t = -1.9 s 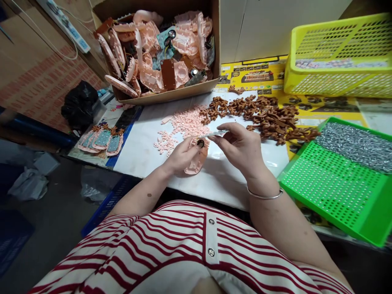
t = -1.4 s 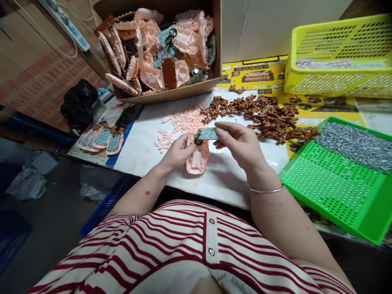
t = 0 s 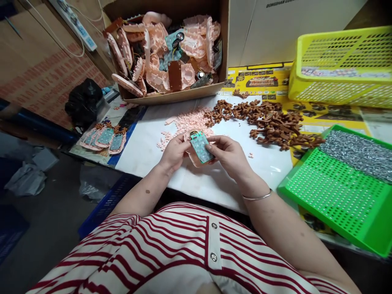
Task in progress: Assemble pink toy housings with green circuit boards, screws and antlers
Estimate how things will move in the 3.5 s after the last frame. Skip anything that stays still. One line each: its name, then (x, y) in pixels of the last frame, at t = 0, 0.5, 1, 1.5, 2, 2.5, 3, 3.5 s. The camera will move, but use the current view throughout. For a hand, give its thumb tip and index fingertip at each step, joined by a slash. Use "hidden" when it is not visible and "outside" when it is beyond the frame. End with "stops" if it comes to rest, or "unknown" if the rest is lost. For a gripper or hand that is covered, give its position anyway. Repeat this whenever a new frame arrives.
right hand: (204, 145)/(205, 142) (202, 145)/(202, 140) (202, 145)/(203, 140) (202, 145)/(203, 141) (203, 147)/(202, 143) (193, 166)/(194, 137) (195, 163)/(195, 138) (194, 158)/(196, 137)

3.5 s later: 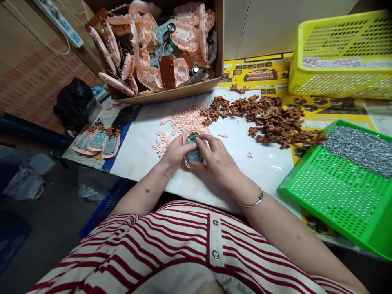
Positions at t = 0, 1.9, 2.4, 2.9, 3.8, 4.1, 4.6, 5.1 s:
pink toy housing: (193, 151) (274, 214) (287, 219) (289, 216) (288, 216) (282, 219) stops
green circuit board: (194, 150) (274, 214) (286, 218) (288, 217) (287, 216) (282, 220) stops
left hand: (201, 145)/(199, 135) (299, 233)/(295, 215) (313, 236)/(304, 219) (315, 235)/(306, 218) (314, 234)/(307, 217) (302, 232)/(301, 219) (300, 231)/(303, 220) (298, 229)/(301, 220)

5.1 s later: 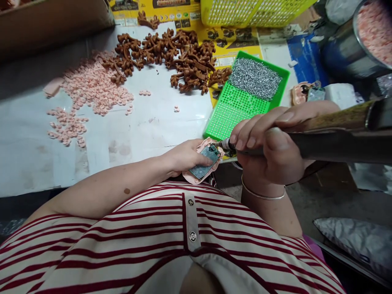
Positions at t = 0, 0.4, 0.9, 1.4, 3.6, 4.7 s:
pink toy housing: (204, 161) (204, 161) (204, 160) (198, 156) (185, 141) (136, 143)
green circuit board: (205, 162) (204, 161) (204, 160) (197, 156) (185, 141) (136, 142)
electric screwdriver: (318, 143) (344, 138) (351, 110) (349, 111) (285, 157) hidden
left hand: (214, 165)/(217, 156) (215, 164)/(216, 157) (218, 165)/(217, 156) (212, 158)/(212, 146) (196, 140)/(191, 130) (143, 139)/(146, 129)
right hand: (262, 137)/(279, 128) (332, 120)/(292, 143) (297, 100)/(303, 90) (299, 100)/(311, 95) (215, 157)/(225, 147) (232, 61)/(222, 64)

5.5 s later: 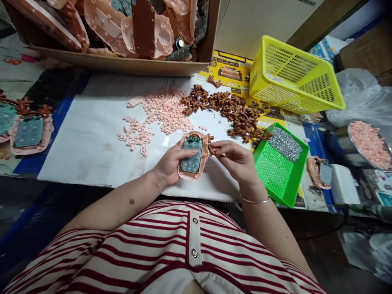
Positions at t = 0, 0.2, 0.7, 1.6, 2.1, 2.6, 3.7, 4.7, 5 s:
pink toy housing: (193, 155) (194, 156) (194, 160) (196, 164) (195, 166) (198, 171) (199, 171) (43, 140) (15, 141)
green circuit board: (192, 155) (192, 156) (194, 160) (196, 164) (196, 165) (199, 170) (200, 171) (44, 138) (15, 141)
brown antler piece: (213, 148) (215, 160) (222, 142) (211, 143) (210, 145) (215, 154) (215, 153) (42, 102) (17, 114)
left hand: (201, 152)/(202, 143) (203, 154)/(201, 141) (205, 159)/(202, 150) (208, 166)/(206, 155) (208, 168)/(206, 158) (209, 176)/(209, 166) (210, 177)/(209, 167) (73, 125)/(55, 111) (45, 118)/(25, 107)
right hand: (216, 155)/(216, 155) (216, 166)/(214, 168) (224, 148)/(223, 144) (216, 151)/(217, 145) (214, 153)/(216, 147) (215, 155)/(213, 149) (211, 153)/(211, 152) (217, 159)/(215, 154) (214, 158)/(211, 155)

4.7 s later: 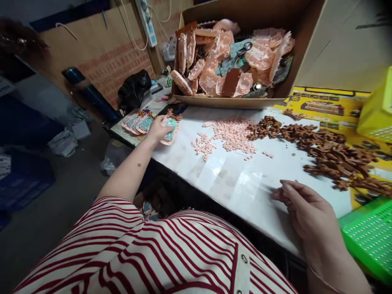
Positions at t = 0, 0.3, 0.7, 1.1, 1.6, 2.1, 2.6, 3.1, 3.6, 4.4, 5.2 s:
pink toy housing: (170, 131) (159, 131) hidden hidden hidden (163, 131) stops
green circuit board: (170, 130) (159, 131) hidden hidden hidden (164, 130) stops
brown antler piece: (173, 115) (160, 120) hidden hidden hidden (165, 119) stops
pink toy housing: hidden hidden hidden hidden hidden (263, 140) (263, 157) (245, 130) (249, 137) (255, 174) (261, 184)
green circuit board: hidden hidden hidden hidden hidden hidden (246, 193) (232, 172) (238, 174) (270, 196) (267, 190)
left hand: (175, 129)/(170, 121) (165, 123)/(160, 117) (240, 71)/(247, 55) (253, 67)/(265, 46) unknown
right hand: (282, 184)/(282, 183) (279, 184)/(276, 184) (274, 179)/(267, 182) (275, 177)/(264, 183) (273, 172)/(263, 177) (267, 155)/(259, 145) (280, 157)/(251, 157) (262, 169)/(242, 163) (254, 164)/(252, 161) (271, 175)/(270, 160) (272, 176)/(263, 161)

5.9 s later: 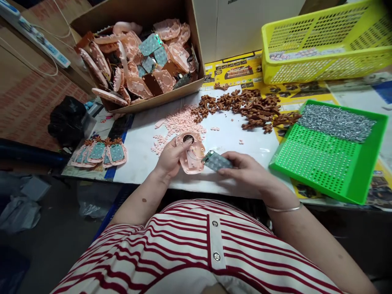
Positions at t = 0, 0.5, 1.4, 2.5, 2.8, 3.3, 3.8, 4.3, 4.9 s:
pink toy housing: (191, 154) (199, 169) (202, 170) (203, 171) (201, 169) (199, 162) (198, 162) (197, 164) (201, 166)
green circuit board: (217, 162) (224, 146) (226, 148) (216, 153) (208, 156) (201, 164) (201, 163) (199, 164) (202, 166)
left hand: (194, 141)/(193, 138) (209, 157)/(211, 158) (212, 160)/(210, 155) (207, 163)/(210, 155) (204, 161)/(209, 153) (201, 156)/(204, 148) (200, 155)/(204, 148) (198, 156)/(203, 150) (205, 160)/(210, 151)
right hand: (217, 170)/(217, 164) (224, 147)/(229, 134) (220, 153)/(227, 144) (215, 159)/(217, 151) (216, 161)/(210, 156) (208, 174)/(197, 170) (208, 173)/(198, 166) (200, 179)/(197, 169) (198, 181)/(199, 154)

